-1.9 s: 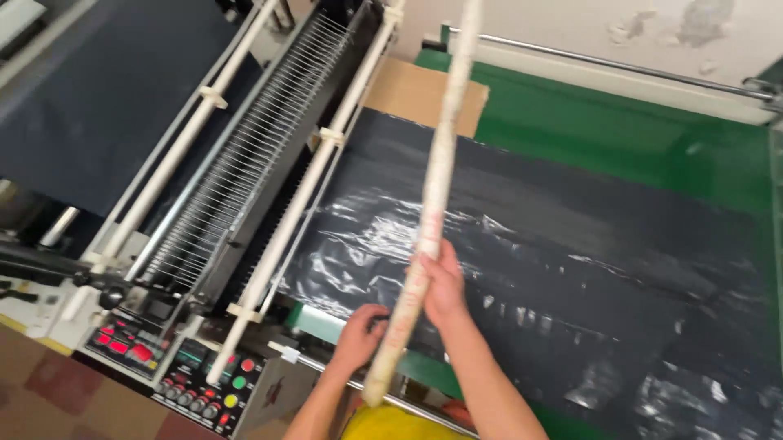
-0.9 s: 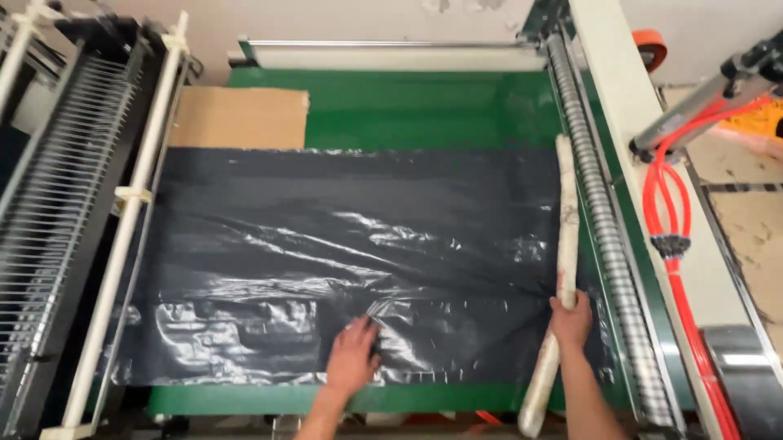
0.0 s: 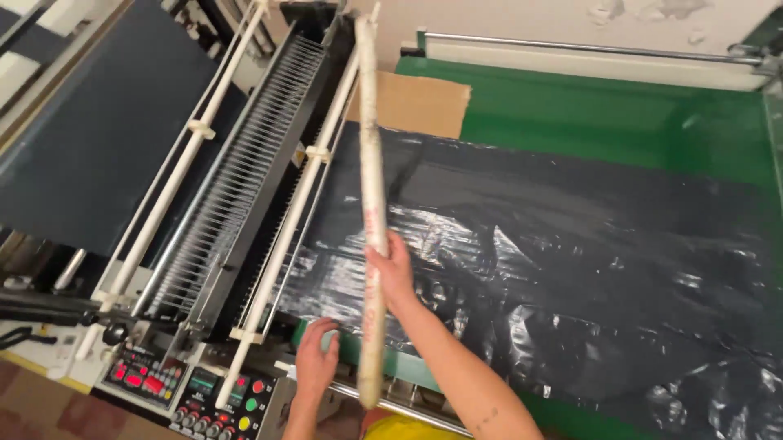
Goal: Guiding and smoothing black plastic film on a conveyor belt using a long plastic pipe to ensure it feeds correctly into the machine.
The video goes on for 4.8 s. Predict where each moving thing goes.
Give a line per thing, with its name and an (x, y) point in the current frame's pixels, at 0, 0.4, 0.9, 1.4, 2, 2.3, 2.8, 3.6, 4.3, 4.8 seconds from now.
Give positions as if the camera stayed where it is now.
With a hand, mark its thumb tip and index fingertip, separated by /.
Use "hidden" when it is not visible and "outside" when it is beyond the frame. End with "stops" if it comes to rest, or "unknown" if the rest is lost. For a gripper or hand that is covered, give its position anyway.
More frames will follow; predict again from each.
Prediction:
long white plastic pipe: (373, 208) (577, 263) (751, 319) (509, 224) (577, 245) (696, 303) (634, 289) (539, 255) (490, 243) (718, 254)
black plastic sheet: hidden (442, 248) (502, 275) (524, 275) (501, 265) (514, 271) (668, 298) outside stops
black plastic sheet: hidden hidden hidden hidden hidden hidden hidden hidden (448, 238) (511, 242)
left hand: (334, 337)/(338, 327) (406, 340)/(410, 334) (527, 390)/(539, 353) (442, 372)/(452, 358) (401, 357)/(407, 348) (435, 360)/(441, 352) (514, 392)/(521, 385) (458, 368)/(464, 359) (377, 343)/(380, 336) (608, 405)/(630, 392)
right hand: (367, 250)/(380, 231) (563, 284)/(574, 278) (719, 345)/(746, 339) (500, 300)/(517, 281) (561, 295)/(583, 281) (671, 327)/(696, 321) (623, 328)/(639, 315) (536, 300)/(540, 289) (485, 272)/(491, 261) (731, 313)/(746, 294)

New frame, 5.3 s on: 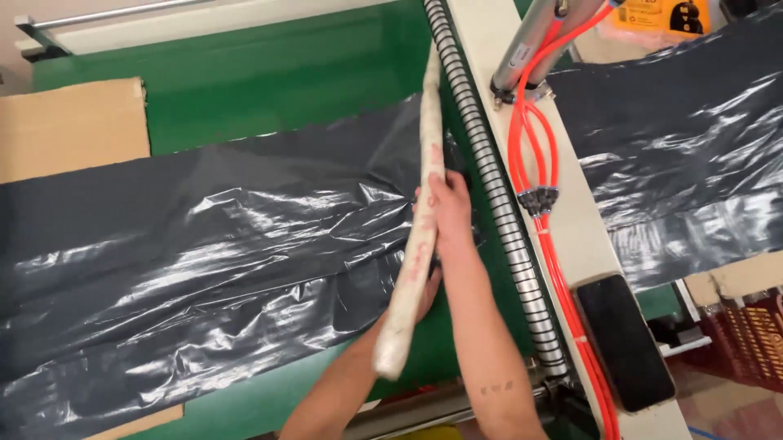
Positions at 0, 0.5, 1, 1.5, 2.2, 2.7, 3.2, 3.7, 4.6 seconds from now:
long white plastic pipe: (428, 202) (324, 235) (316, 246) (142, 318) (455, 211) (246, 251) (56, 296) (458, 235) (146, 293)
black plastic sheet: (220, 269) (231, 274) (224, 280) (338, 259) hidden hidden hidden hidden hidden
black plastic sheet: hidden hidden hidden (37, 351) (217, 294) (209, 304) (324, 277) hidden hidden
black plastic sheet: hidden hidden hidden hidden hidden hidden (53, 343) (232, 294) (228, 293)
left hand: (422, 279)/(419, 271) (397, 294)/(404, 253) (429, 281)/(427, 275) (418, 401)/(407, 390) (360, 389)/(367, 371) (376, 382)/(383, 349) outside (290, 399)/(292, 376) (300, 405)/(289, 406)
right hand: (432, 177)/(433, 173) (350, 299)/(359, 260) (340, 320)/(352, 275) (179, 365)/(184, 308) (450, 239)/(461, 226) (282, 311)/(288, 276) (97, 339)/(107, 312) (456, 253)/(467, 240) (156, 356)/(169, 309)

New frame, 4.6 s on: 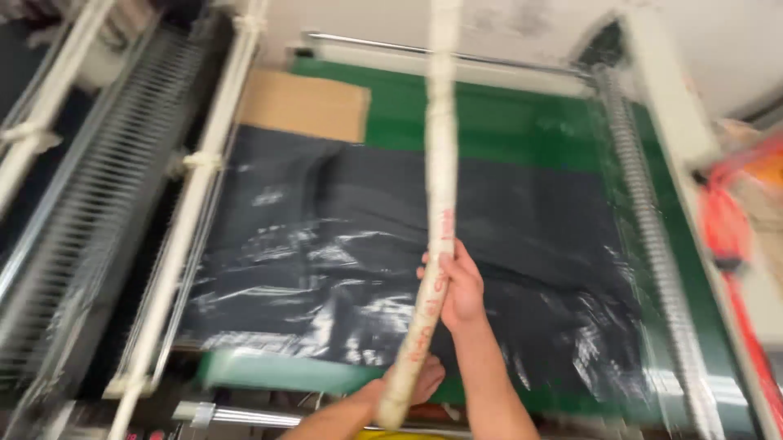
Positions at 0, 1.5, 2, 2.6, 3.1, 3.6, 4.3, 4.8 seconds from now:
long white plastic pipe: (440, 214) (403, 197) (428, 245) (594, 274) (434, 244) (376, 237) (601, 283) (383, 205)
black plastic sheet: hidden (416, 259) (601, 282) hidden hidden hidden hidden hidden
black plastic sheet: hidden hidden (384, 246) (397, 258) (406, 258) (585, 280) hidden hidden
black plastic sheet: hidden hidden hidden hidden hidden (355, 262) (424, 264) (434, 264)
left hand: (443, 372)/(434, 369) (484, 391)/(484, 385) (406, 397)/(407, 383) (439, 360)/(444, 336) (365, 354)/(372, 348) (322, 349)/(326, 345) (467, 360)/(476, 336) (355, 369)/(362, 358)
right hand: (436, 260)/(439, 234) (430, 281)/(439, 247) (424, 258)/(429, 253) (584, 284)/(594, 281) (415, 284)/(414, 277) (370, 262)/(375, 259) (586, 292)/(594, 293) (381, 267)/(383, 252)

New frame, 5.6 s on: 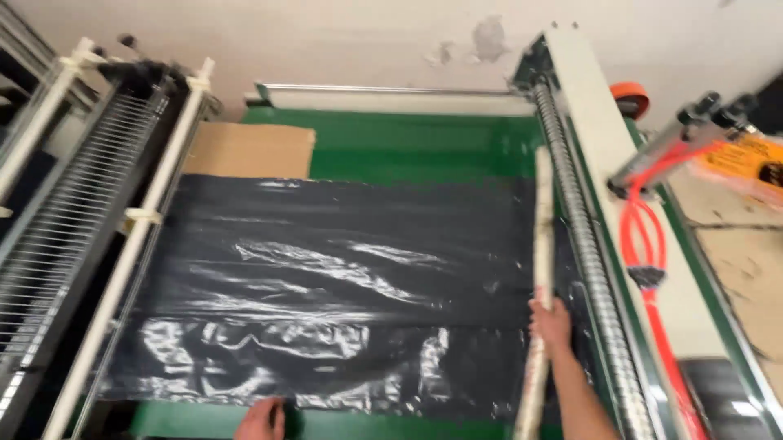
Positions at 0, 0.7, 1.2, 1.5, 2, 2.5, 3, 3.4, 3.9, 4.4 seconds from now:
long white plastic pipe: (542, 287) (373, 253) (144, 276) (395, 273) (521, 256) (275, 263) (251, 293) (552, 254) (370, 271) (185, 310)
black plastic sheet: (349, 293) (311, 308) (395, 304) hidden hidden hidden hidden hidden hidden hidden
black plastic sheet: hidden hidden (172, 318) (305, 305) (345, 292) (339, 294) (421, 283) hidden hidden hidden
black plastic sheet: hidden hidden hidden hidden hidden hidden (178, 311) (326, 305) (322, 312) (325, 305)
left hand: (282, 406)/(284, 395) (318, 400)/(324, 395) (265, 403)/(259, 392) (316, 391)/(321, 384) (440, 417)/(453, 391) outside/(354, 432) outside/(219, 433) (316, 406)/(320, 392) (382, 423)/(390, 408) outside
right hand: (528, 301)/(534, 303) (374, 322)/(381, 311) (190, 378)/(200, 359) (389, 302)/(395, 297) (512, 314)/(535, 302) (303, 335)/(309, 325) (245, 305)/(250, 296) (534, 291)/(542, 294) (376, 333)/(385, 318) (179, 317)/(182, 316)

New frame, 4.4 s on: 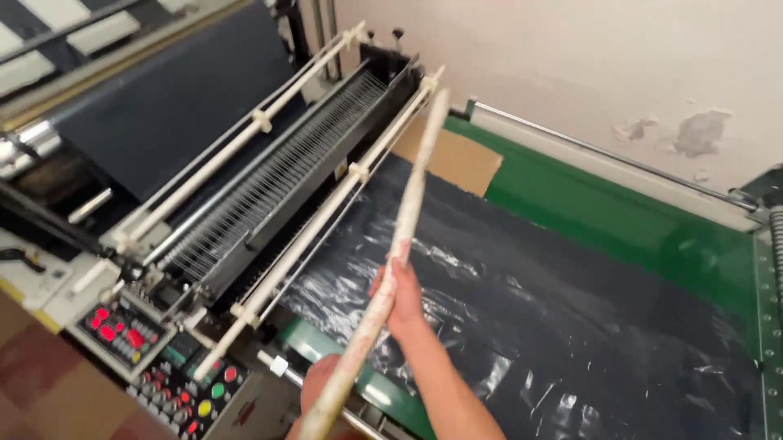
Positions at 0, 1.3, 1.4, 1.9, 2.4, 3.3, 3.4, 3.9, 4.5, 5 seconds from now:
long white plastic pipe: (396, 257) (563, 299) (530, 278) (504, 254) (668, 379) (501, 309) (480, 301) (395, 229) (687, 384) (560, 325)
black plastic sheet: hidden (501, 314) (497, 310) (492, 302) (511, 325) (625, 317) stops
black plastic sheet: hidden hidden hidden hidden hidden hidden hidden (323, 237) (499, 307) (545, 313)
left hand: (349, 373)/(345, 375) outside/(448, 425) outside/(432, 418) (381, 395)/(386, 389) (367, 380)/(368, 372) (388, 393)/(391, 389) (387, 394)/(391, 390) (373, 357)/(361, 340) (405, 414)/(410, 405) (580, 384)/(571, 365)
right hand: (393, 260)/(390, 260) (545, 357)/(555, 352) (508, 341)/(519, 333) (489, 324)/(499, 313) (634, 416)/(659, 423) (482, 345)/(503, 345) (468, 330)/(483, 330) (385, 247)/(393, 246) (672, 393)/(664, 387) (614, 415)/(622, 413)

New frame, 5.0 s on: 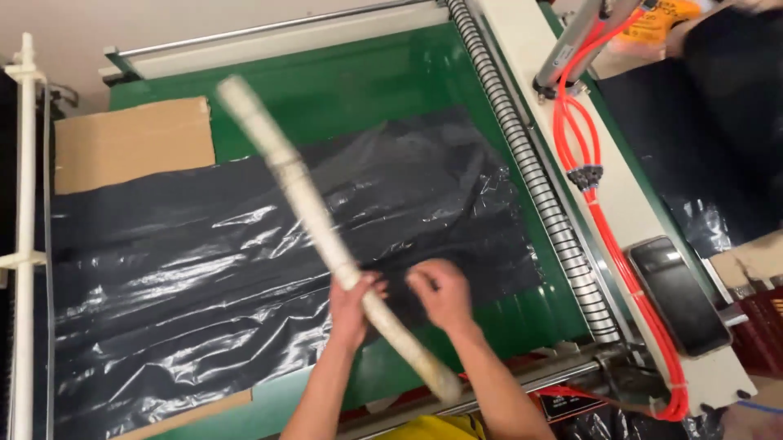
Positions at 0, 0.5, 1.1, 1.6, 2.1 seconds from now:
long white plastic pipe: (328, 242) (21, 275) outside outside (445, 213)
black plastic sheet: (281, 263) (261, 270) (275, 276) (353, 250) hidden
black plastic sheet: hidden hidden hidden (109, 325) (275, 277)
left hand: (372, 277)/(362, 264) (130, 384)/(120, 375) outside (11, 367)/outside (456, 222)/(442, 222)
right hand: (409, 277)/(413, 269) (455, 301)/(477, 283) (423, 329)/(437, 311) unknown

